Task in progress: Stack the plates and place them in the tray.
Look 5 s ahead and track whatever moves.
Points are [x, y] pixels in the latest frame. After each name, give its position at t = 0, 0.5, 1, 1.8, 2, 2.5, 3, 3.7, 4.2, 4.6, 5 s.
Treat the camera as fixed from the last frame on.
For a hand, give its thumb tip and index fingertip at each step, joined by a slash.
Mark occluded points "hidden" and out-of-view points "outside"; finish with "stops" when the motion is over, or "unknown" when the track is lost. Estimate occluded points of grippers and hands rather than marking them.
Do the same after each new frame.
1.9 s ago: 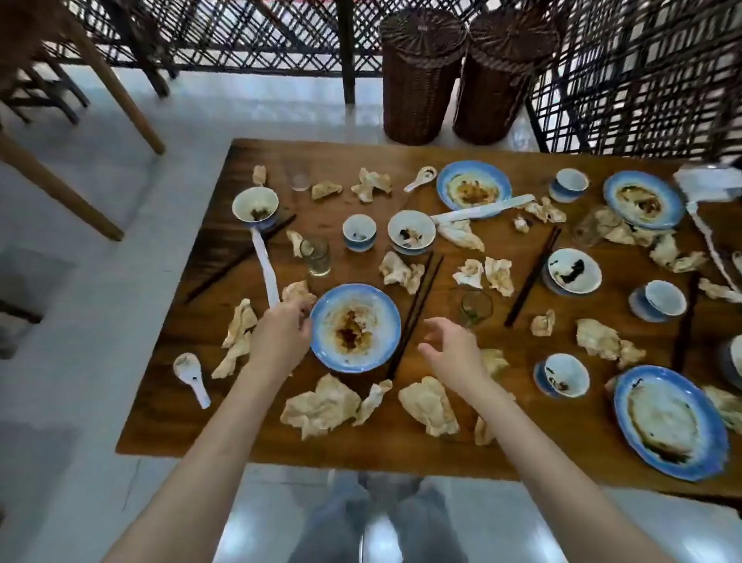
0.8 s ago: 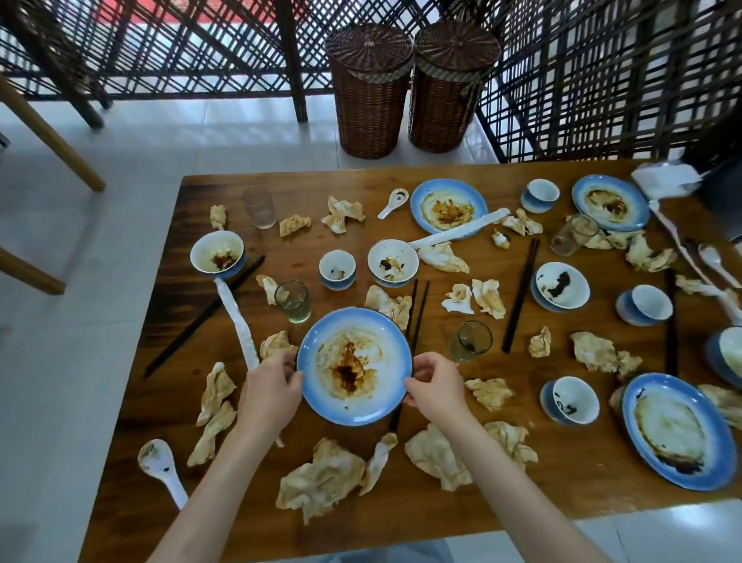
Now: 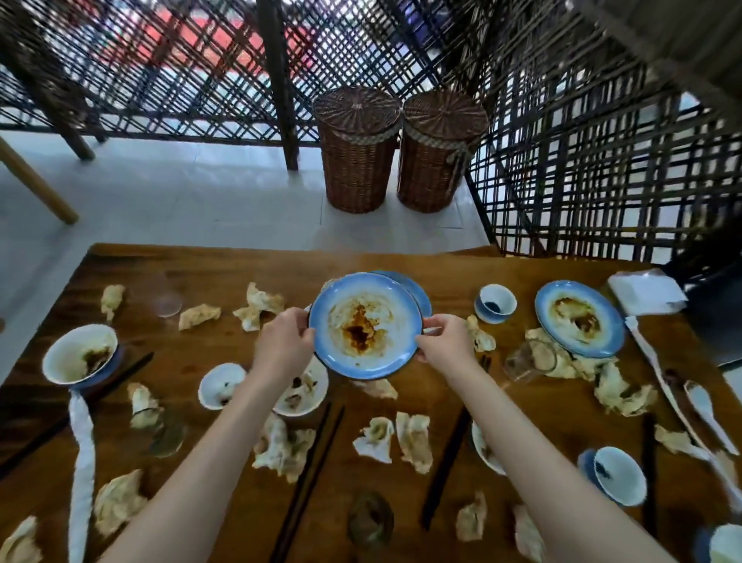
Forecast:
blue-rimmed plate: [365, 325] [381, 300] [385, 307] [388, 294] [396, 292] [443, 373] [571, 522] outside outside outside [673, 522]
left hand: [310, 324]/[309, 315] [337, 298]/[331, 288] [342, 303]/[339, 297] [343, 291]/[341, 288] [349, 289]/[345, 283] [383, 359]/[385, 357] [495, 514]/[490, 535] outside outside outside [604, 517]/[616, 518]
right hand: [416, 337]/[420, 323] [425, 306]/[427, 295] [434, 316]/[429, 312] [434, 305]/[434, 294] [444, 300]/[447, 289] [503, 395]/[497, 388] [644, 542]/[630, 514] outside outside outside outside/[725, 509]

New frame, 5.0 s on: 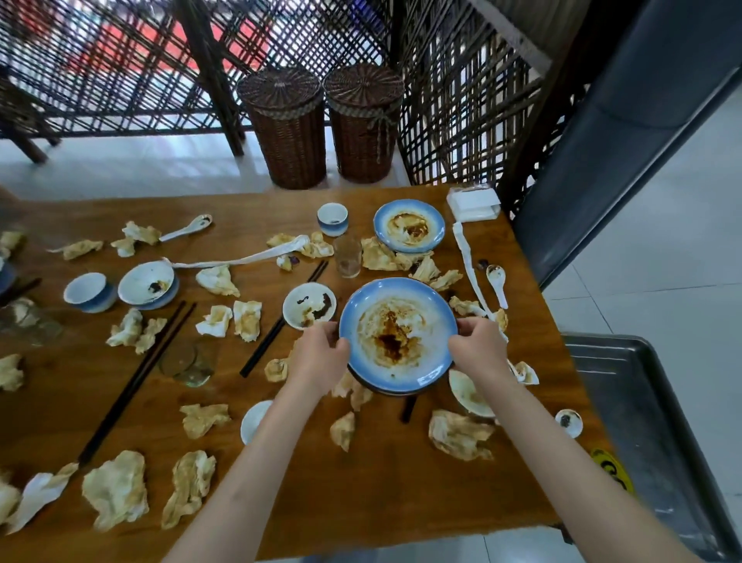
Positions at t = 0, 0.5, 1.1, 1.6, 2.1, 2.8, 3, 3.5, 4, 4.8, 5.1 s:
blue-rimmed plate: [397, 334] [412, 226] [411, 219] [411, 221] [413, 215] [453, 259] [491, 309] [646, 379] [675, 351] [578, 365] [576, 366]
left hand: [343, 334]/[350, 333] [367, 226]/[371, 231] [373, 219]/[374, 221] [374, 215]/[376, 213] [376, 207]/[378, 207] [399, 248]/[402, 241] [433, 291]/[438, 286] [586, 354]/[579, 344] [632, 341]/[622, 329] [551, 360]/[544, 351] [549, 360]/[543, 353]
right hand: [450, 340]/[445, 326] [452, 239]/[446, 233] [442, 226]/[443, 224] [445, 224]/[448, 219] [448, 215]/[453, 208] [501, 259]/[497, 248] [542, 312]/[539, 297] [711, 401]/[695, 377] [715, 358]/[703, 341] [605, 367]/[597, 355] [604, 367]/[597, 355]

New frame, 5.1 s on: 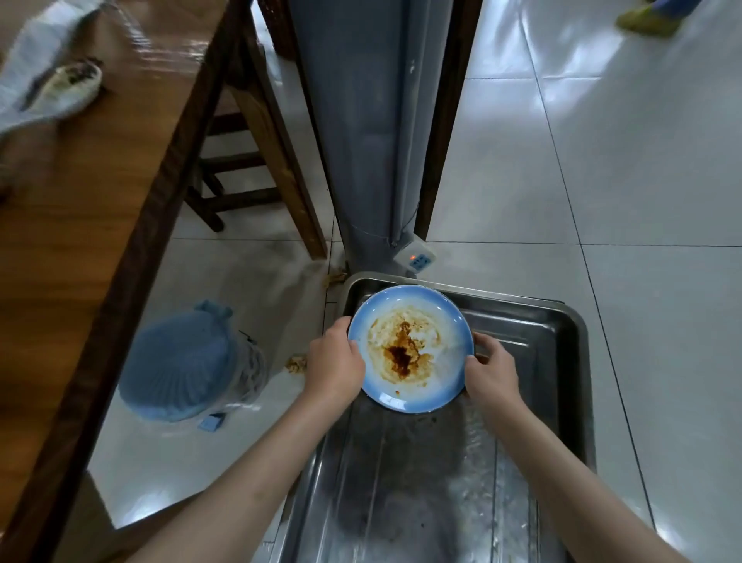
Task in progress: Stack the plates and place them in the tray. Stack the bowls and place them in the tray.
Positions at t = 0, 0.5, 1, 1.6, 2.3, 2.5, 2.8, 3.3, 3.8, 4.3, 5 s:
left hand: [349, 330]/[354, 316] [351, 335]/[359, 329] [357, 334]/[354, 330] [319, 425]/[280, 306] unknown
right hand: [468, 357]/[470, 333] [470, 356]/[471, 333] [467, 350]/[482, 326] [421, 414]/[455, 302] unknown

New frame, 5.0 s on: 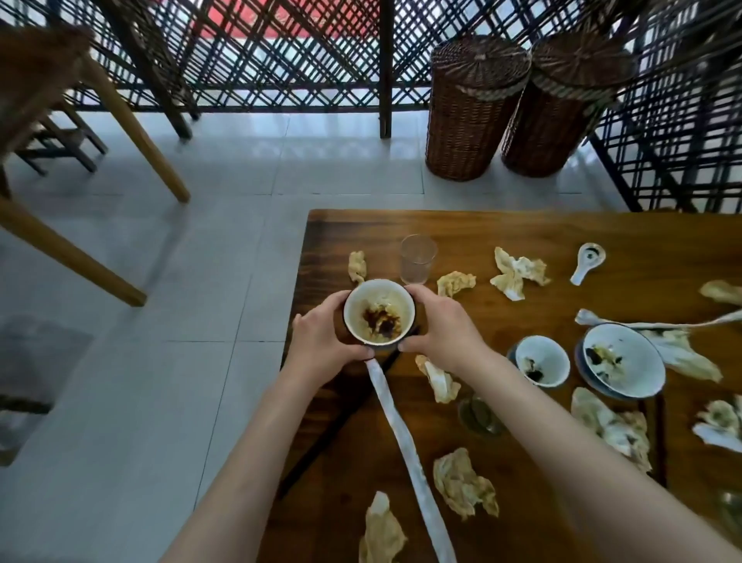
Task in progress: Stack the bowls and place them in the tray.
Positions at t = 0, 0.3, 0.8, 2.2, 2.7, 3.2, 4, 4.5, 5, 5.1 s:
blue and white bowl: [379, 312] [451, 299] [625, 340] outside outside outside outside outside outside outside
blue and white bowl: [620, 361] [620, 361] [620, 361] outside outside outside outside outside outside outside
left hand: [377, 349]/[353, 289] [447, 341]/[423, 269] [634, 378]/[592, 306] outside/[717, 324] outside outside outside outside outside outside
right hand: [396, 346]/[400, 287] [467, 341]/[476, 272] [651, 385]/[648, 321] outside outside outside outside outside outside outside

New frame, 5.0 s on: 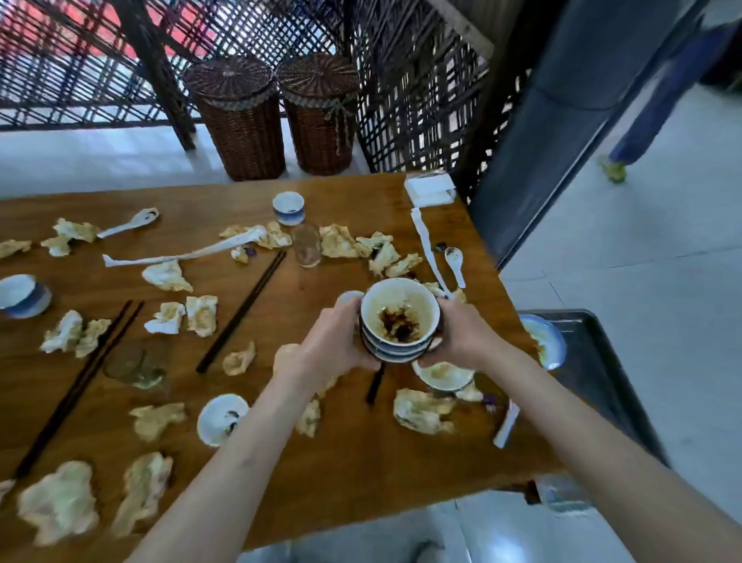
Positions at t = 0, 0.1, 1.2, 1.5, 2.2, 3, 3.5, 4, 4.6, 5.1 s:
blue and white bowl: [400, 312] [430, 324] [456, 347] [457, 348] [568, 325] [716, 345] [644, 390] [573, 393] [557, 386] [557, 386]
blue and white bowl: [399, 346] [433, 358] [464, 376] [463, 375] [575, 360] [741, 377] [663, 417] [586, 415] [566, 406] [567, 406]
blue and white bowl: [398, 356] [429, 368] [458, 385] [457, 385] [559, 370] [724, 385] [654, 423] [581, 420] [562, 411] [563, 411]
blue and white bowl: [444, 371] [444, 371] [451, 394] [451, 394] [542, 378] [705, 393] [643, 429] [575, 425] [558, 415] [559, 415]
left hand: [381, 370]/[373, 303] [414, 379]/[400, 315] [448, 399]/[430, 335] [449, 401]/[431, 332] [537, 387]/[527, 312] [707, 404]/[673, 332] [642, 440]/[614, 380] [573, 433]/[550, 388] [553, 419]/[534, 380] [550, 418]/[529, 374]
right hand: [414, 367]/[410, 310] [444, 375]/[437, 323] [470, 392]/[459, 338] [468, 399]/[455, 334] [570, 388]/[562, 323] [730, 405]/[688, 337] [660, 432]/[626, 374] [586, 429]/[564, 384] [567, 420]/[551, 381] [568, 419]/[554, 372]

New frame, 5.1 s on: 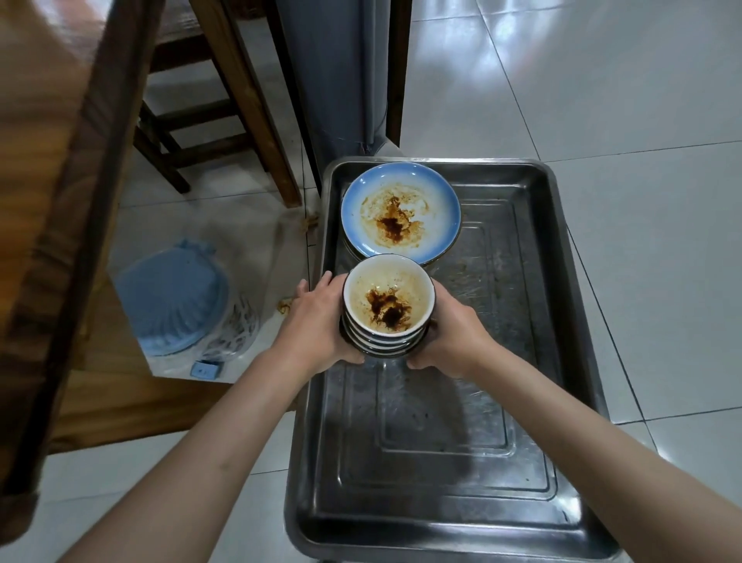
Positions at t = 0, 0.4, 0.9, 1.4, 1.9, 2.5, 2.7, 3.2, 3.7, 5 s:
blue and white bowl: [386, 337] [399, 344] [399, 344] hidden hidden hidden hidden hidden hidden hidden
blue and white bowl: [384, 353] [397, 362] [397, 362] hidden hidden hidden hidden hidden hidden hidden
left hand: [369, 359]/[356, 272] [370, 362]/[334, 244] [411, 549]/[229, 146] unknown
right hand: [406, 364]/[411, 273] [439, 356]/[460, 244] [484, 472]/[505, 148] unknown

